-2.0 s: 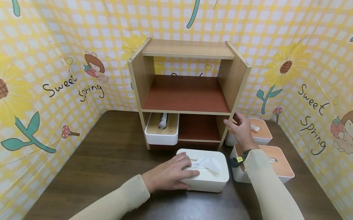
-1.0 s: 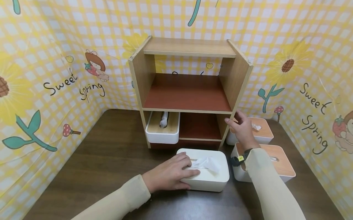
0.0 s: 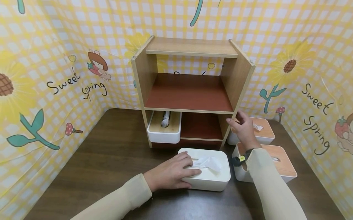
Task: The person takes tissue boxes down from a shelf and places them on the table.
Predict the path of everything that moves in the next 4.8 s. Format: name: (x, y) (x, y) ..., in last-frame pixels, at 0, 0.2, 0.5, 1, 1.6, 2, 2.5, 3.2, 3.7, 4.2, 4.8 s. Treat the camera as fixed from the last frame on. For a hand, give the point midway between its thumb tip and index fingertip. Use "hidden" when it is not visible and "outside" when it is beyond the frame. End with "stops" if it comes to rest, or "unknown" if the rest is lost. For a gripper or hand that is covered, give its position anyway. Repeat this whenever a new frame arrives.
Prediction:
left hand: (190, 179) (190, 180) (190, 176) (188, 175) (185, 167) (182, 156) (178, 147) (176, 138) (173, 134) (172, 132) (174, 130)

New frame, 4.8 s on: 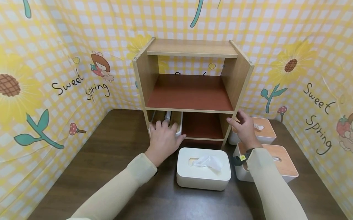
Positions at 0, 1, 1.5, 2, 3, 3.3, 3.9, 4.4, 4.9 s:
white tissue box with pale bamboo lid: (167, 124) (167, 124) (169, 124) (169, 125) (173, 127) stops

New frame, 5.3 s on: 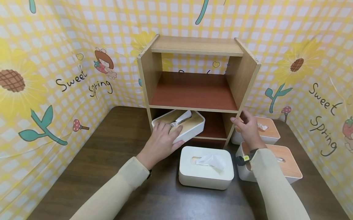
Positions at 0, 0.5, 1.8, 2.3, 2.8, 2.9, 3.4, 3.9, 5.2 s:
white tissue box with pale bamboo lid: (179, 126) (180, 126) (182, 130) (181, 131) (179, 133) (179, 134) (178, 135) (176, 137) (171, 139)
left hand: (177, 134) (177, 135) (173, 141) (171, 142) (168, 144) (168, 145) (167, 146) (165, 148) (160, 150)

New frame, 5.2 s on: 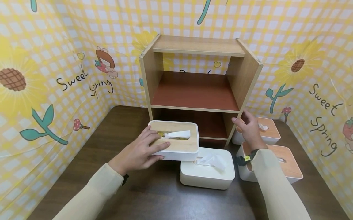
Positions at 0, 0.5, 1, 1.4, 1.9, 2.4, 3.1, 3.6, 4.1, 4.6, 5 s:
white tissue box with pale bamboo lid: (173, 139) (170, 140) (168, 141) (165, 142) (163, 142) (160, 144) (155, 145) (152, 146) (149, 148) (147, 150) (148, 152)
left hand: (162, 150) (159, 151) (157, 152) (154, 153) (152, 153) (148, 155) (143, 156) (140, 158) (138, 159) (135, 161) (135, 162)

